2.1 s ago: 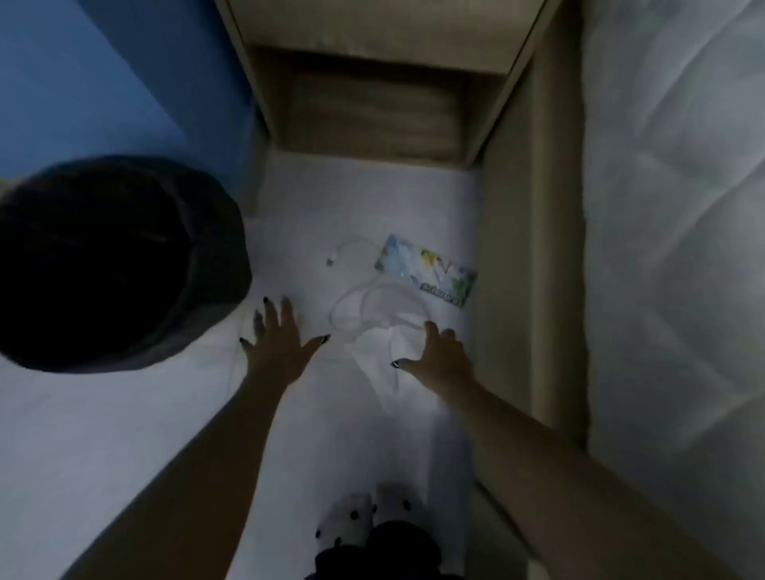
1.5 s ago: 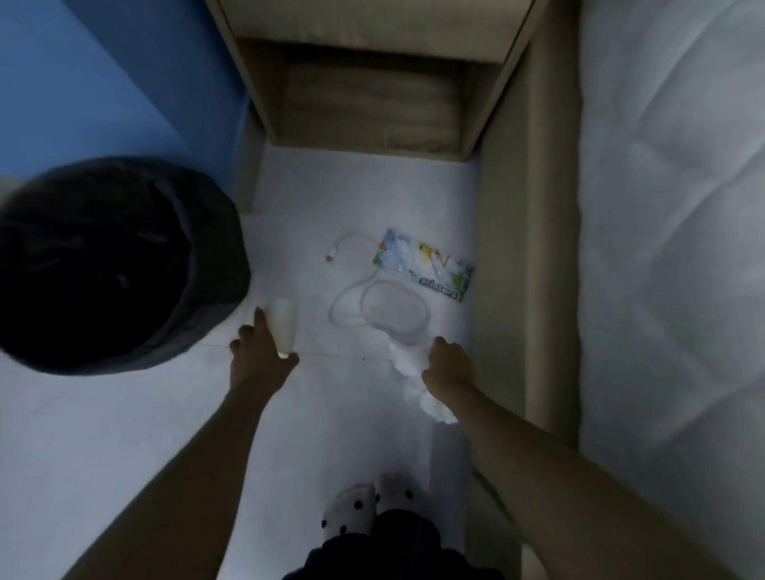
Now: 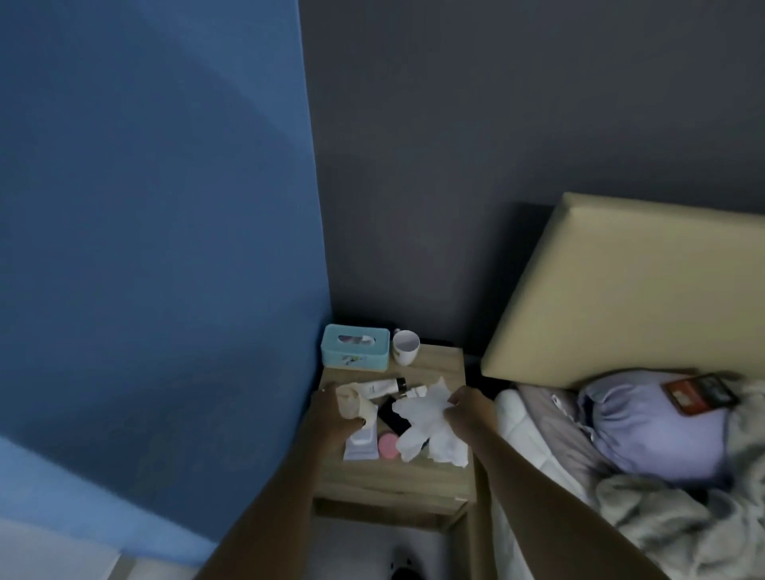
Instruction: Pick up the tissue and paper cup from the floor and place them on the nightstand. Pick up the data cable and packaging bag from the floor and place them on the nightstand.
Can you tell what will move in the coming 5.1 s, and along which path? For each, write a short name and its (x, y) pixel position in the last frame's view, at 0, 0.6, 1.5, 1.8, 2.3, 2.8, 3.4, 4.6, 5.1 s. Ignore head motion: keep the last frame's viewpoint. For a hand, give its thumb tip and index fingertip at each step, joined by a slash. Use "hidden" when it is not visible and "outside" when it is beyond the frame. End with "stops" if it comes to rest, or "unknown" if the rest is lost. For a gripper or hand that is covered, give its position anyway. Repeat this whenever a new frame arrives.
white paper cup: (350, 401) (366, 391) (351, 382) stops
crumpled white tissue: (428, 425) (406, 392) stops
white data cable: outside outside outside outside outside outside outside (364, 433) (361, 450)
colorful scissors packaging bag: outside outside outside outside outside outside (423, 577) (431, 404) (413, 419)
left hand: (366, 427)/(347, 394) (378, 381)/(362, 376) (362, 430)/(342, 411) (357, 515)/(346, 499) outside outside outside (360, 421)/(359, 415) (345, 415)/(343, 416)
right hand: (452, 409)/(449, 406) (427, 377)/(425, 375) (430, 423)/(425, 412) (439, 504)/(435, 491) outside outside outside/(436, 572) (421, 399)/(432, 394) (408, 406)/(415, 400)

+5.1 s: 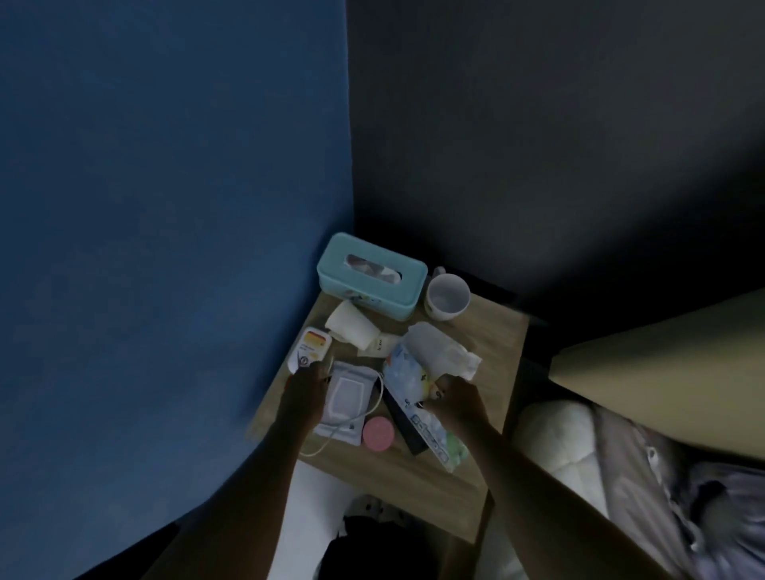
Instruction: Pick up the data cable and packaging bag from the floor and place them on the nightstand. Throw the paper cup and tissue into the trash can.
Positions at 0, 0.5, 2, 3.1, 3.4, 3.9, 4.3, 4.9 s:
white paper cup: (351, 325) (351, 325) (351, 325) (359, 319) (349, 309) (347, 312) (297, 398) outside
crumpled white tissue: (442, 352) (442, 352) (442, 352) (419, 351) (419, 351) (425, 343) (389, 397) outside
white data cable: (347, 409) (331, 401) (357, 447) (314, 395) stops
colorful scissors packaging bag: (423, 404) (413, 431) stops
left hand: (327, 380)/(325, 377) (311, 359)/(305, 345) (392, 488)/(361, 461) (369, 319)/(334, 302) (373, 318)/(336, 309) (379, 332)/(336, 323) (334, 431)/(268, 421) outside
right hand: (419, 403)/(433, 395) (424, 394)/(436, 376) (463, 427)/(467, 405) (432, 367)/(423, 343) (436, 353)/(427, 347) (450, 335)/(439, 323) (415, 389)/(403, 376) outside

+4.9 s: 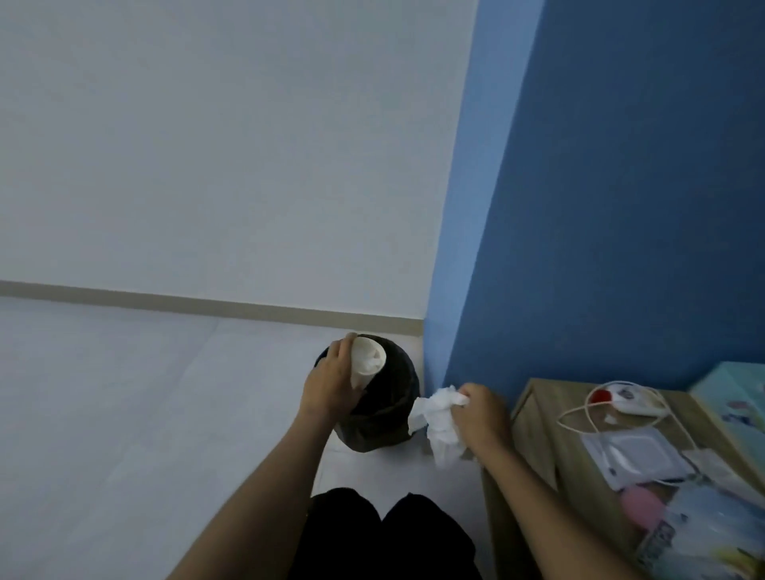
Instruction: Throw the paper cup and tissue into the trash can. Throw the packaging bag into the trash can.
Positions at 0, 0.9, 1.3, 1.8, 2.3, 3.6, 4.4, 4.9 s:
white paper cup: (365, 361) (354, 379) hidden hidden hidden hidden hidden hidden
crumpled white tissue: (439, 421) (383, 388) (376, 396) (387, 395) stops
colorful scissors packaging bag: (708, 541) (708, 541) (708, 541) (708, 541) (708, 541) (681, 556) (673, 499) (486, 447)
left hand: (368, 380)/(353, 335) (365, 390)/(336, 364) (362, 393)/(334, 369) (361, 367)/(354, 369) (396, 398)/(388, 398) (590, 477)/(548, 443) (551, 421)/(532, 403) (384, 380)/(373, 370)
right hand: (461, 398)/(459, 410) (387, 375)/(389, 377) (382, 373)/(384, 369) (392, 372)/(393, 369) (482, 430)/(486, 423) (743, 537)/(761, 539) (721, 472)/(736, 482) (493, 426)/(505, 431)

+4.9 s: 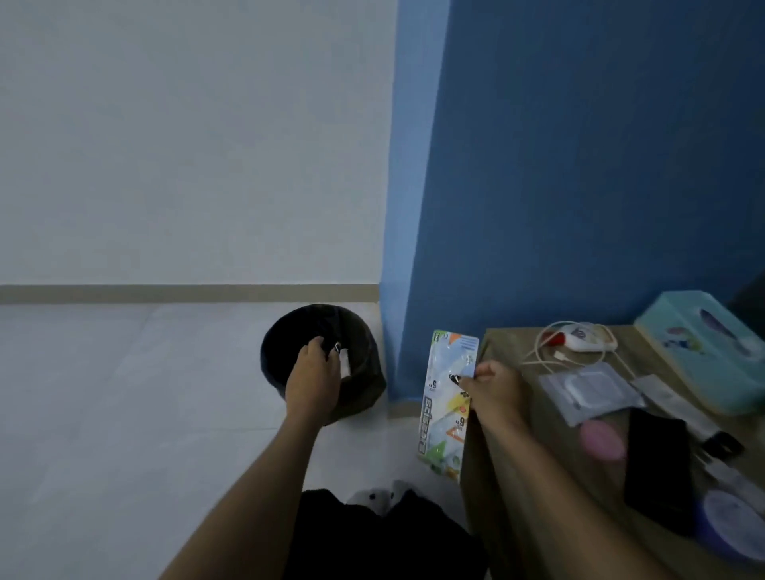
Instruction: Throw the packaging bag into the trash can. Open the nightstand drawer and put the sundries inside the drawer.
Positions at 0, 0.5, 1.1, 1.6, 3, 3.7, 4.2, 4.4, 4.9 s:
colorful scissors packaging bag: (447, 403) (339, 335) (330, 358) stops
wooden nightstand drawer: (493, 466) (493, 466) (493, 466) (493, 466) (493, 466) (493, 466) (515, 486) (497, 484) (438, 490)
left hand: (333, 348)/(321, 338) (275, 369)/(261, 367) (279, 371)/(267, 367) (295, 349)/(272, 343) (481, 401)/(456, 370) (526, 435)/(497, 399) (519, 432)/(490, 396) (503, 434)/(477, 382) (446, 440)/(428, 381)
right hand: (452, 381)/(464, 385) (343, 317)/(349, 317) (331, 341)/(333, 340) (375, 337)/(376, 339) (586, 494)/(589, 469) stops

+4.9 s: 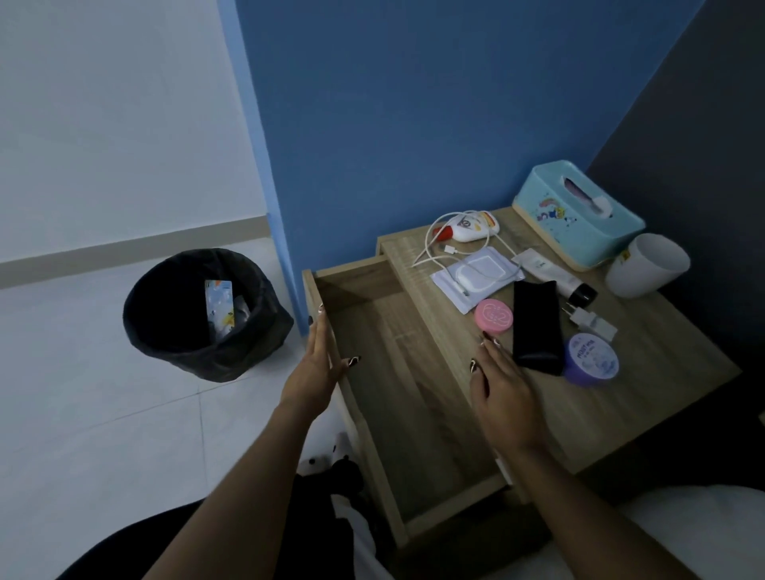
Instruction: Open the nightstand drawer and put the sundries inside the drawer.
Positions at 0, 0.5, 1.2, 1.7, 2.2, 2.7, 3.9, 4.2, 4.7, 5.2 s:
wooden nightstand drawer: (354, 407) (325, 418) (316, 408) stops
black rectangular case: (538, 326) (538, 326) (538, 326) (533, 311) (535, 305) (461, 278) (317, 344) (326, 350) stops
small round pink tin: (493, 316) (493, 316) (493, 316) (493, 316) (493, 316) (493, 316) (493, 316) (493, 316) (490, 311) (413, 320)
left hand: (350, 359)/(320, 307) (323, 370)/(290, 313) (302, 313)/(275, 295) (302, 310)/(273, 294) (301, 312)/(273, 294) (302, 311)/(274, 294) (298, 315)/(280, 294) (302, 311)/(279, 293) stops
right hand: (477, 372)/(478, 348) (478, 371)/(479, 346) (497, 348)/(498, 326) (502, 328)/(549, 291) (504, 331)/(562, 279) (443, 310)/(481, 254) (307, 362)/(323, 321) (376, 297)/(390, 268) (469, 312)/(492, 292) (395, 326)/(409, 300)

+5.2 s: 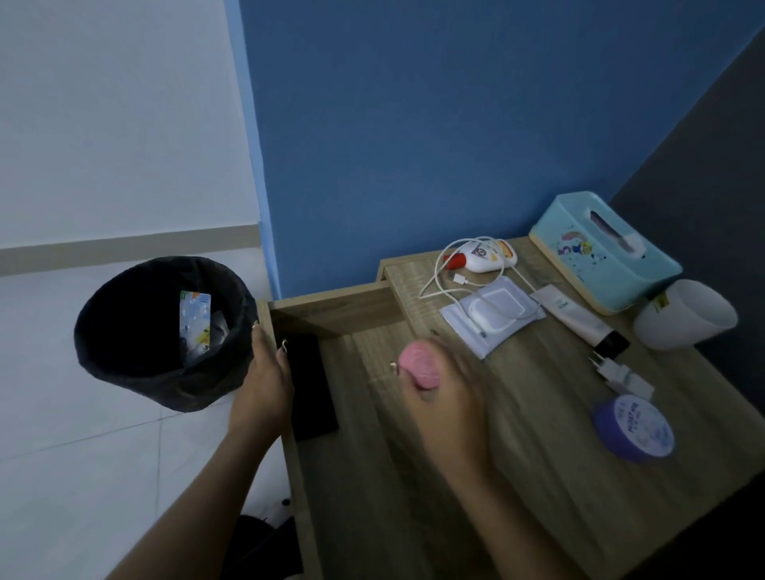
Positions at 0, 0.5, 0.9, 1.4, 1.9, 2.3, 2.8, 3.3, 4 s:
small round pink tin: (421, 364) (345, 359) (334, 348) stops
purple jar with white label: (636, 428) (636, 428) (636, 428) (636, 428) (636, 428) (619, 422) (572, 392) (364, 392) (347, 377)
right hand: (399, 371)/(418, 339) (336, 368)/(346, 340) (336, 355)/(339, 336) (343, 345)/(351, 322) (506, 355)/(518, 332) (590, 431)/(626, 397) (547, 418)/(597, 371) (353, 415)/(371, 364) (337, 403)/(365, 346)

